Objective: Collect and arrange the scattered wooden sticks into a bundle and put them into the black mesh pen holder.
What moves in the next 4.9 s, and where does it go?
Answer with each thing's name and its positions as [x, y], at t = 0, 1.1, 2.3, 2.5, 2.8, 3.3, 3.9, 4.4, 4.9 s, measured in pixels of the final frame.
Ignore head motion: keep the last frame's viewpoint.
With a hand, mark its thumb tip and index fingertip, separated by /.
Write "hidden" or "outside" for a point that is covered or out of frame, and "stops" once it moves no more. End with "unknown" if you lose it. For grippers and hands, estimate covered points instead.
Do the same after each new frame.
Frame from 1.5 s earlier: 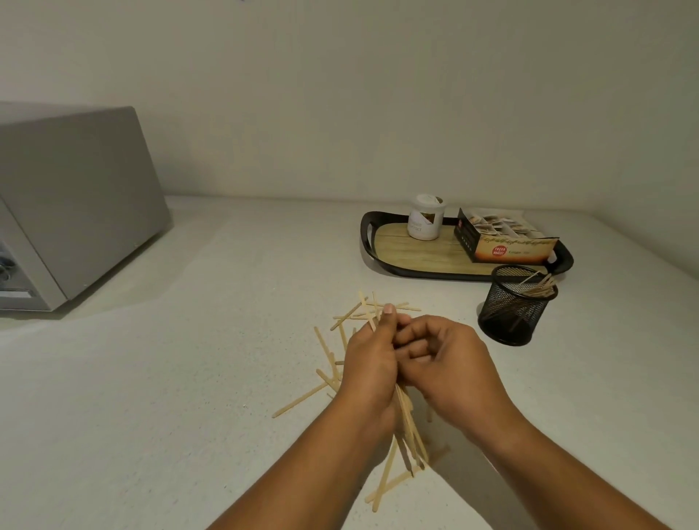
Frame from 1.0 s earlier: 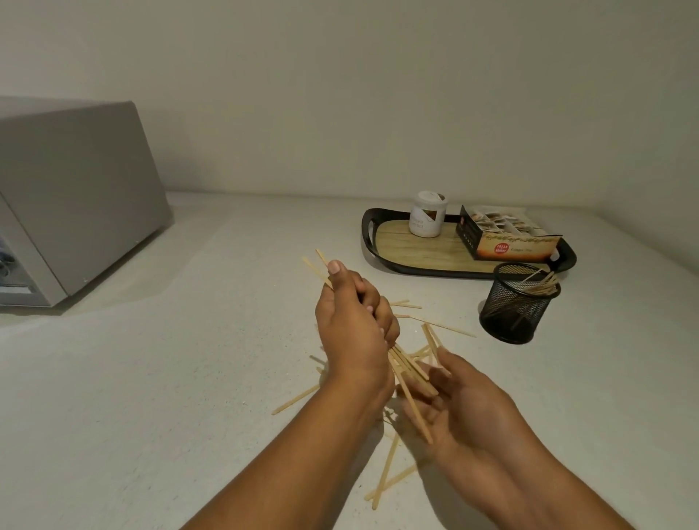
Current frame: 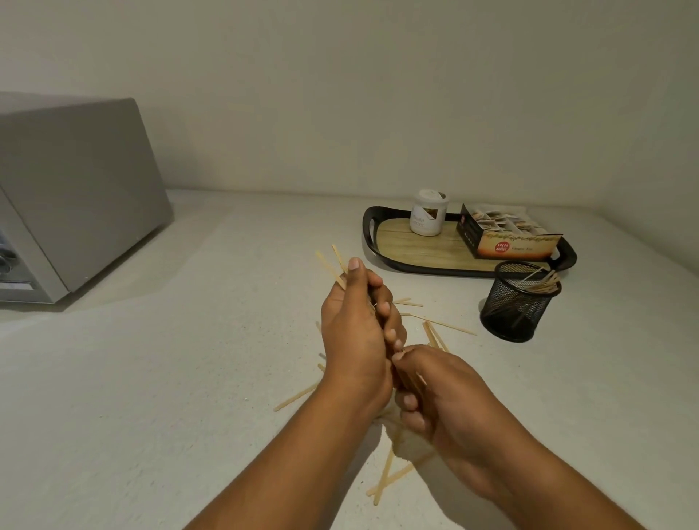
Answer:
bundle of wooden sticks: [377, 325] [387, 350] [537, 286] hidden hidden hidden hidden hidden hidden
bundle of wooden sticks: hidden hidden [413, 354] [413, 354] [390, 357] [384, 366] [384, 371] [393, 369] [401, 355]
left hand: [358, 260]/[380, 286] [425, 357]/[381, 288] [407, 362]/[380, 311] [365, 359]/[363, 326] [372, 423]/[368, 364] [385, 388]/[366, 345] [373, 381]/[368, 357] [380, 376]/[370, 363] [366, 355]/[365, 354]
right hand: [393, 359]/[387, 371] [390, 371]/[373, 309] [525, 268]/[532, 265] [516, 248]/[519, 251] [416, 353]/[451, 354] [407, 362]/[404, 355] [409, 367]/[403, 361] [421, 356]/[427, 357] [449, 353]/[452, 353]

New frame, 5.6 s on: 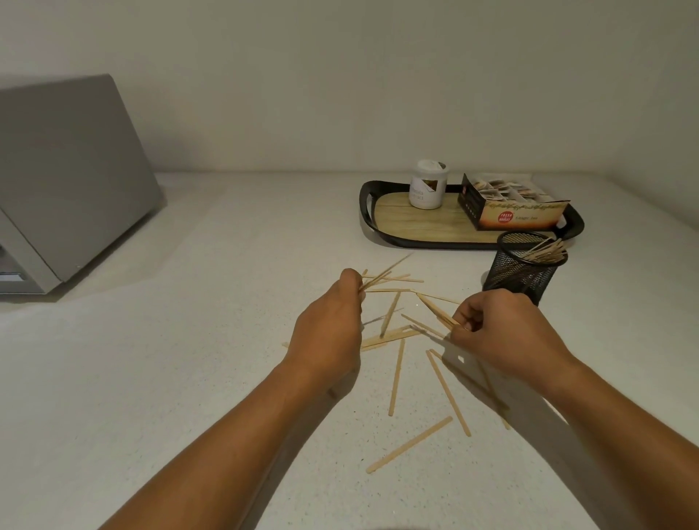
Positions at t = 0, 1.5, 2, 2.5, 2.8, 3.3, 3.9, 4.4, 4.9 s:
bundle of wooden sticks: [437, 313] [368, 297] [355, 359] [385, 373] [415, 397] [531, 257] [540, 251] hidden hidden
left hand: [364, 306]/[362, 299] [414, 279]/[393, 328] [387, 334]/[359, 378] [413, 374]/[399, 354] [415, 402]/[393, 323] [419, 385]/[378, 325] [422, 384]/[403, 339] [401, 368]/[382, 308] [309, 367]/[317, 306]
right hand: [453, 332]/[454, 335] [415, 300]/[366, 326] [406, 300]/[392, 276] [365, 384]/[348, 357] [384, 400]/[370, 396] [546, 258]/[541, 253] [536, 205]/[538, 203] [446, 374]/[453, 347] [410, 291]/[416, 269]

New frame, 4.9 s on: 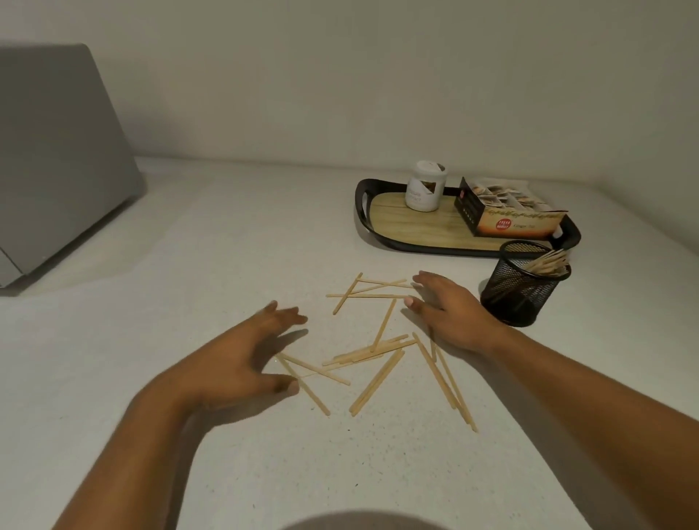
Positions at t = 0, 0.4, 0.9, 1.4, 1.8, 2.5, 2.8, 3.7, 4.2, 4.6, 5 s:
bundle of wooden sticks: [371, 352] [364, 352] [376, 354] [382, 362] [368, 375] [367, 374] [399, 363] [481, 337] [492, 341] [485, 339] [512, 303]
left hand: [299, 380]/[310, 313] [336, 362]/[324, 313] [358, 420]/[348, 339] [358, 372]/[360, 349] [365, 381]/[359, 352] [363, 372]/[362, 359] [362, 369]/[357, 363] [434, 374]/[417, 367] [389, 346]/[397, 340] [383, 341]/[395, 332] [380, 286]/[390, 291]
right hand: [407, 299]/[413, 276] [351, 302]/[343, 282] [431, 315]/[435, 296] [419, 362]/[410, 345] [386, 379]/[373, 336] [399, 352]/[384, 355] [441, 344]/[429, 342] [492, 350]/[484, 343] [497, 356]/[491, 352] [490, 357]/[484, 350] [495, 316]/[494, 310]

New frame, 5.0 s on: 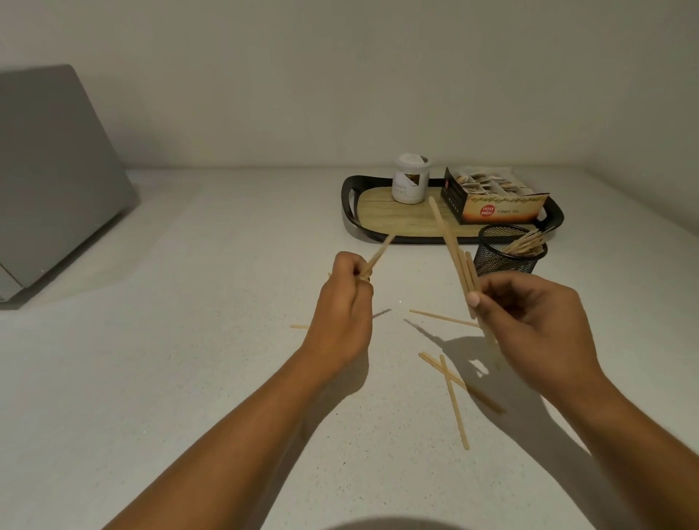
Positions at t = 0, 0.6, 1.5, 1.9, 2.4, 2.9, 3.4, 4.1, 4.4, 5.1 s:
bundle of wooden sticks: [465, 275] [354, 305] [355, 304] [344, 334] [357, 334] [361, 344] [389, 359] [531, 220] [522, 240] hidden
bundle of wooden sticks: hidden hidden hidden hidden hidden hidden hidden [456, 375] [456, 375] [401, 378]
left hand: [360, 275]/[369, 278] [352, 284]/[387, 300] [399, 280]/[392, 331] [368, 314]/[358, 357] [373, 335]/[377, 353] [389, 346]/[375, 330] [412, 368]/[384, 300] [406, 342]/[372, 296] [375, 330]/[365, 300] [334, 383]/[347, 361]
right hand: [468, 294]/[466, 289] [371, 324]/[367, 303] [415, 305]/[369, 322] [397, 309]/[385, 290] [337, 336]/[324, 294] [352, 352]/[332, 313] [397, 356]/[385, 351] [556, 211]/[540, 207] [537, 187]/[524, 177] [415, 394]/[414, 384]

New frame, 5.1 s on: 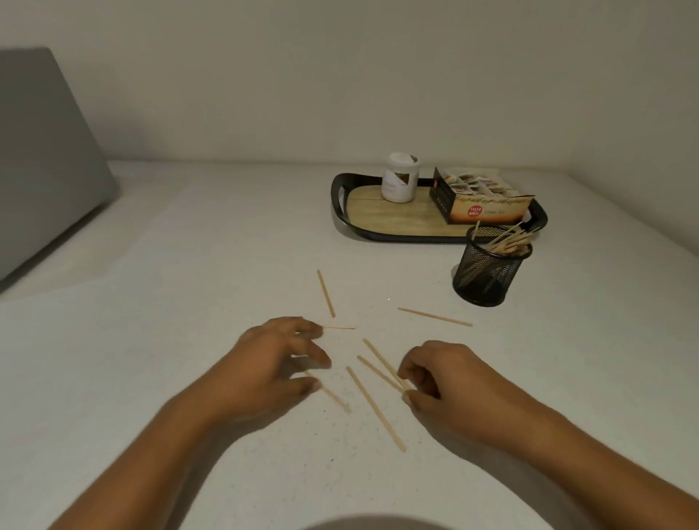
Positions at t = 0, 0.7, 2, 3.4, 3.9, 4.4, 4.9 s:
bundle of wooden sticks: [389, 375] [363, 371] [343, 371] [339, 344] [321, 341] [333, 313] [362, 356]
left hand: [322, 380]/[335, 359] [304, 298]/[318, 281] [324, 338]/[328, 339] [283, 297]/[289, 296] [296, 296]/[335, 302] [381, 297]/[363, 341] [393, 351]/[403, 370]
right hand: [402, 391]/[401, 381] [362, 386]/[360, 369] [354, 382]/[345, 378] [362, 361]/[366, 358] [324, 332]/[313, 327] [384, 298]/[339, 321] [357, 367]/[337, 304]

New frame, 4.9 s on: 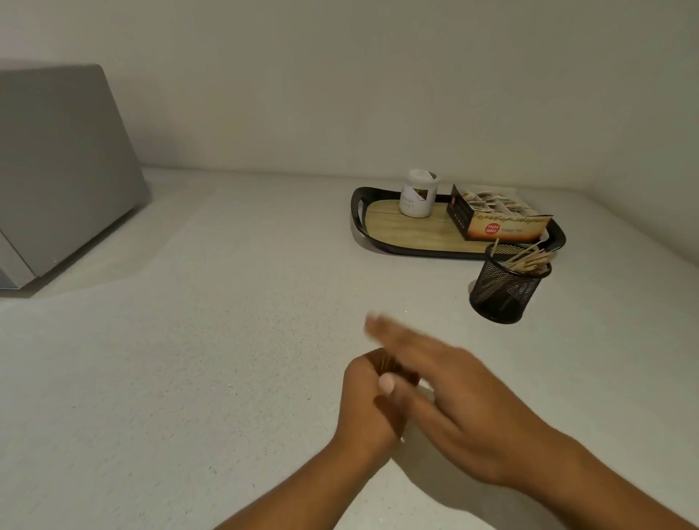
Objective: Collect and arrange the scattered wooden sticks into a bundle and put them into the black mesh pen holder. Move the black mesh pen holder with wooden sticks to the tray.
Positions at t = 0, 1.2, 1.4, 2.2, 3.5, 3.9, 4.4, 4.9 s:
black mesh pen holder: [508, 283] [508, 283] [508, 283] [470, 301] [444, 335] [448, 318] [428, 327] [458, 302]
bundle of wooden sticks: [387, 364] [555, 223] [527, 226] hidden hidden hidden hidden hidden
left hand: [414, 362]/[424, 382] [420, 376]/[391, 323] [414, 372]/[386, 321] [397, 347]/[369, 315] [373, 329]/[362, 314] [373, 331]/[362, 316] [370, 336]/[363, 316] [370, 328]/[363, 316]
right hand: [383, 374]/[364, 313] [575, 212]/[561, 210] [504, 227]/[516, 221] [450, 317]/[479, 261] [412, 366]/[451, 300] [416, 362]/[458, 283] [398, 369]/[462, 244] [414, 350]/[492, 228]

